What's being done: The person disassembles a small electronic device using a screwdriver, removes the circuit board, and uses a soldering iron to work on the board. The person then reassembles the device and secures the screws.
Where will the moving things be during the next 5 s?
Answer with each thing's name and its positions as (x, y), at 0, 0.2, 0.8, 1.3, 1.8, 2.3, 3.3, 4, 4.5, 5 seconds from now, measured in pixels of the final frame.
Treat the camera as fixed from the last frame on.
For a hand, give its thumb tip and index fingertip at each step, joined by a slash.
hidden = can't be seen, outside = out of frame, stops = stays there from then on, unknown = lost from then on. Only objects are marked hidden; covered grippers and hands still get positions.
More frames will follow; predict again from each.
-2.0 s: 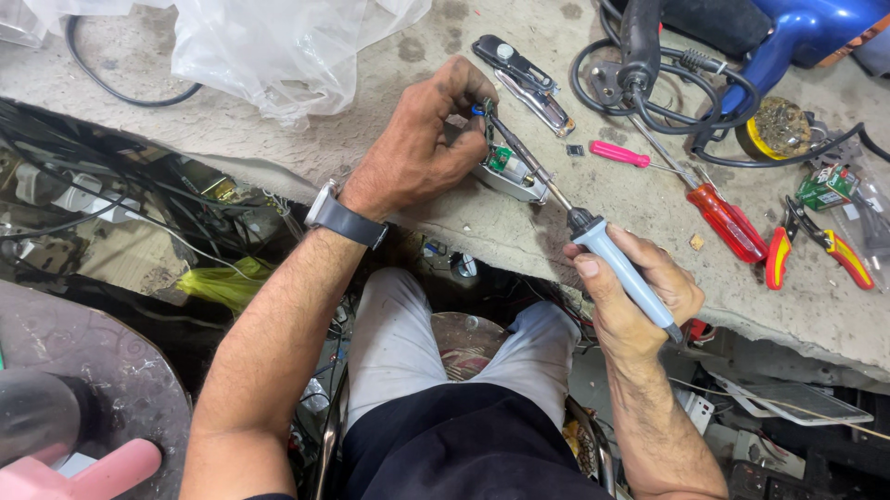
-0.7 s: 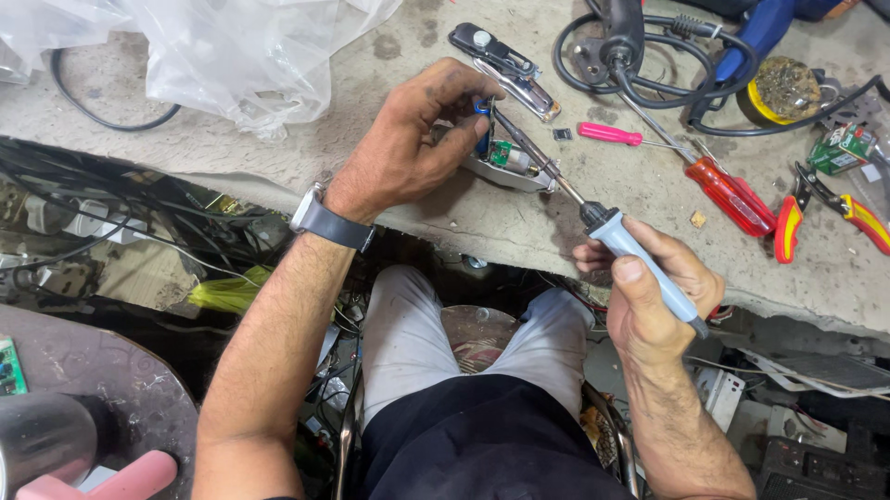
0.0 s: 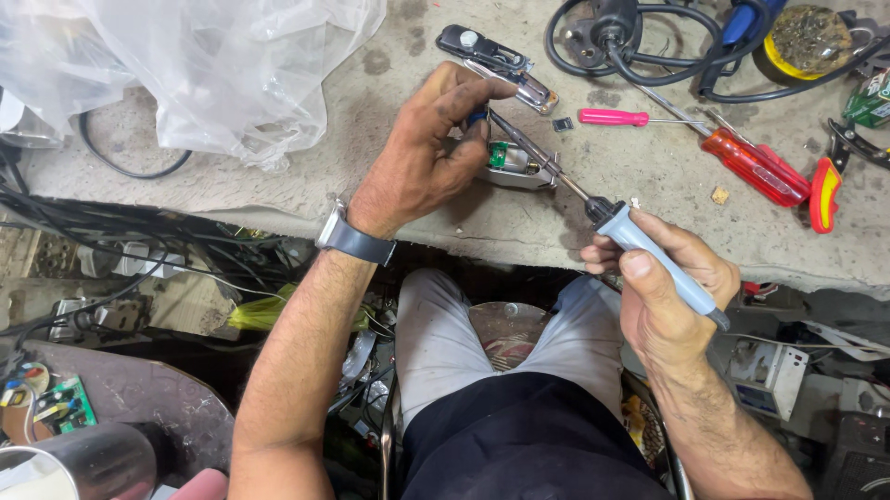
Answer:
soldering iron with pale blue handle: (613, 222) (614, 219) (816, 127) (603, 150) (571, 79) (651, 173) (596, 112) (586, 105) (592, 123) (565, 130)
opened silver trimmer body with circuit board: (509, 165) (510, 163) (490, 162) (489, 166) (502, 169) (487, 162) (480, 164) (481, 163) (484, 152) (477, 151)
blue cylindrical battery: (476, 119) (478, 118) (449, 154) (449, 155) (474, 113) (436, 123) stops
left hand: (473, 131)/(509, 84) (472, 132)/(511, 75) (299, 143)/(117, 97) (442, 186)/(428, 140) (484, 137)/(477, 88) (448, 135)/(452, 109) (456, 143)/(453, 92) (458, 140)/(457, 86) (462, 129)/(435, 74) (450, 122)/(451, 87)
right hand: (636, 257)/(633, 215) (637, 255)/(631, 218) (834, 262)/(804, 238) (571, 202)/(596, 148) (488, 125)/(539, 45) (614, 218)/(654, 172) (611, 94)/(629, 109) (617, 93)/(638, 103) (618, 123)/(641, 126) (585, 126)/(611, 126)

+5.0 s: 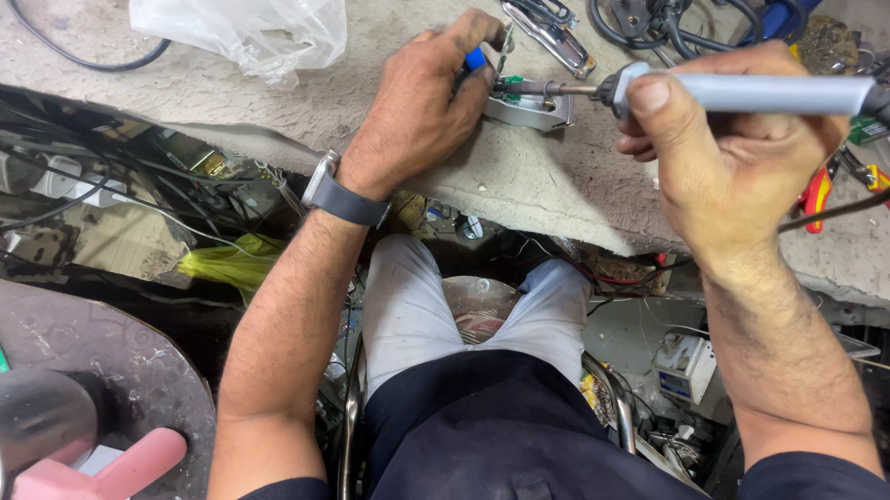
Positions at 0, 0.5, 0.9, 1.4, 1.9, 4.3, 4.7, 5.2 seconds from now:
soldering iron with pale blue handle: (633, 92) (657, 62) (670, 81) (655, 76) (633, 65) outside hidden hidden
opened silver trimmer body with circuit board: (520, 104) (525, 104) (523, 105) (527, 95) (532, 76) (466, 71) (486, 60) (344, 9)
blue cylindrical battery: (476, 60) (472, 57) (469, 51) (477, 50) (461, 48) outside stops
left hand: (486, 70)/(495, 29) (486, 72)/(485, 48) (488, 73)/(481, 8) (482, 70)/(474, 36) (477, 66)/(489, 19) (438, 121)/outside (428, 101)/(416, 63) unknown
right hand: (663, 88)/(679, 96) (699, 56)/(695, 74) (720, 71)/(708, 94) (693, 74)/(689, 83) (658, 59)/(659, 76) outside (796, 340)/(759, 331) (708, 271)/(713, 267)

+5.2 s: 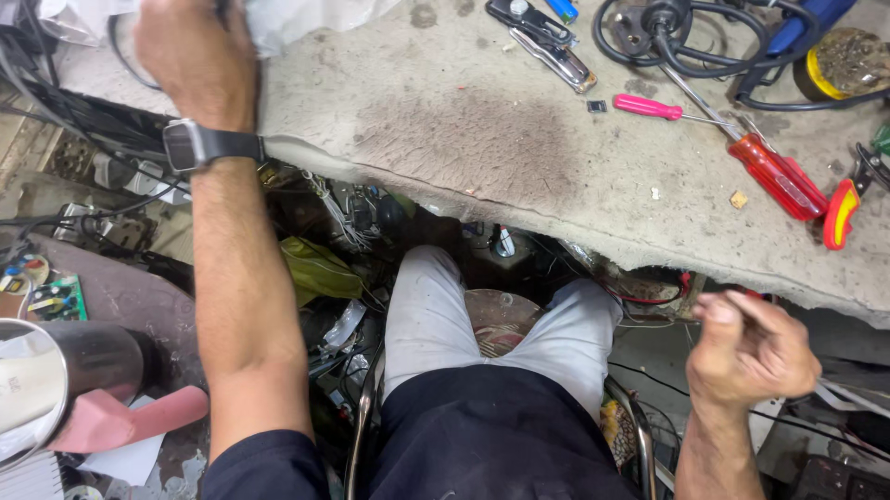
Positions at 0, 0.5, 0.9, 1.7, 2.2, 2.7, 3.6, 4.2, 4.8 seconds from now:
opened silver trimmer body with circuit board: (362, 45) outside outside outside outside outside hidden hidden hidden
chrome trimmer faceplate: (553, 58) (553, 58) (563, 78) (343, 23) (321, 17) (267, 47) stops
small black rectangular part: (597, 106) (614, 91) (628, 79) outside outside hidden hidden hidden hidden
small pink screwdriver: (662, 111) (662, 111) (662, 111) (662, 111) hidden hidden (700, 46) (578, 62) (576, 63)
gold hair trimmer: hidden hidden hidden hidden hidden (481, 13) (563, 138) stops
right hand: (727, 294)/(736, 291) (597, 112)/(594, 95) (645, 82)/(652, 70) unknown

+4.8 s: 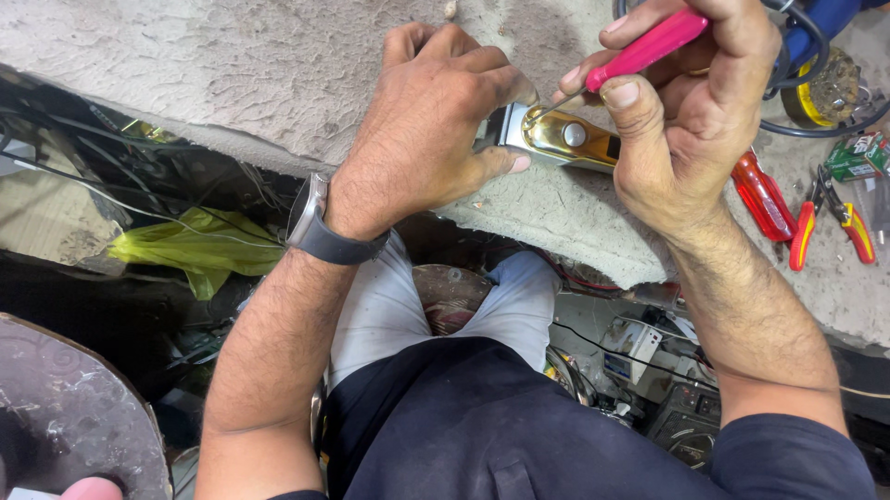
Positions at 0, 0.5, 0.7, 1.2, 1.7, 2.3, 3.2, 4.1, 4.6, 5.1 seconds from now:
small pink screwdriver: (626, 61) (579, 78) (614, 56) (604, 109) (592, 120) (590, 122) (610, 70) (614, 70) (608, 71) (648, 136)
gold hair trimmer: (574, 137) (574, 141) (577, 141) (568, 154) (559, 146) (555, 147) (570, 138) (571, 141) (570, 141) (559, 149)
left hand: (524, 170)/(519, 85) (519, 169)/(524, 97) (520, 169)/(530, 94) (511, 174)/(522, 111) (508, 177)/(522, 103) (508, 174)/(520, 105) (515, 168)/(523, 90) (518, 172)/(531, 98) (516, 173)/(526, 100) (510, 180)/(517, 112)
right hand: (608, 82)/(686, 9) (587, 94)/(617, 40) (625, 80)/(639, 32) (569, 149)/(552, 121) (560, 148)/(540, 122) (559, 148)/(533, 121) (661, 66)/(669, 35) (664, 62)/(675, 34) (603, 78)/(648, 38) (657, 151)/(679, 147)

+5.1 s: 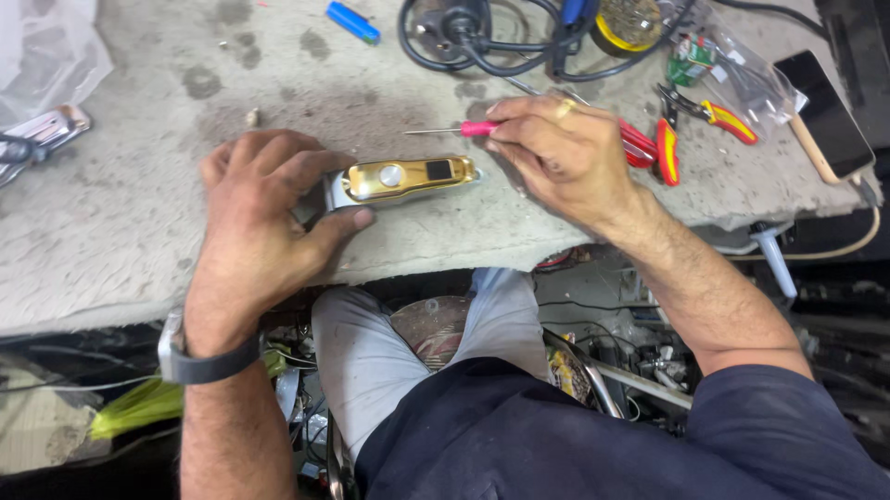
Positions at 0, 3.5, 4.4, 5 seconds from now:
large red-handled screwdriver: (634, 144) (298, 138) (298, 141) (311, 120)
left hand: (371, 222)/(346, 165) (387, 205)/(347, 146) (379, 206)/(343, 145) (345, 177)/(331, 162)
right hand: (480, 141)/(494, 131) (321, 77)/(342, 49) (300, 107)/(307, 76) (313, 116)/(320, 93)

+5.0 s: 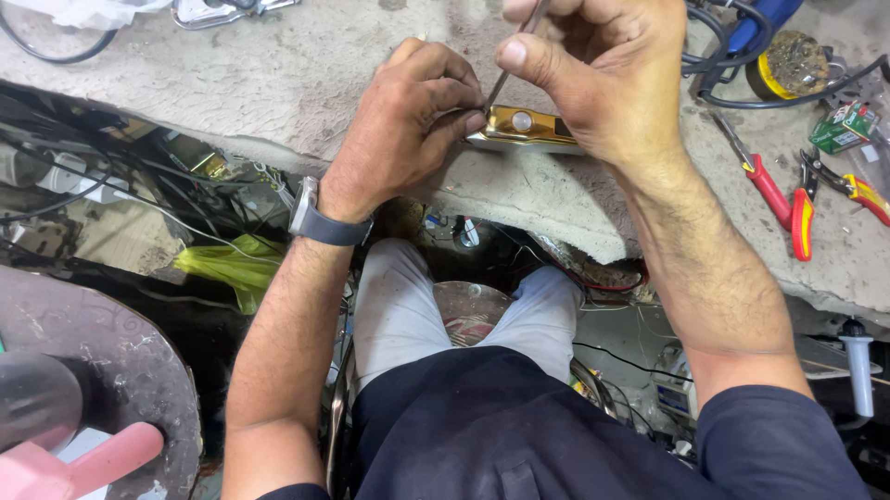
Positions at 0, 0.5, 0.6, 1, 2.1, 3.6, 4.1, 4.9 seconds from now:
large red-handled screwdriver: (526, 31) (612, 55) (618, 66) (582, 47) (545, 63) hidden (717, 79) (637, 86)
left hand: (482, 124)/(476, 106) (477, 120)/(465, 105) (474, 120)/(460, 105) (478, 117)/(442, 107) (475, 108)/(455, 120) (537, 163)/(532, 111) stops
right hand: (499, 47)/(516, 29) (647, 34)/(632, 30) (649, 49)/(636, 56) (553, 132)/(584, 78) (514, 169)/(543, 116) unknown

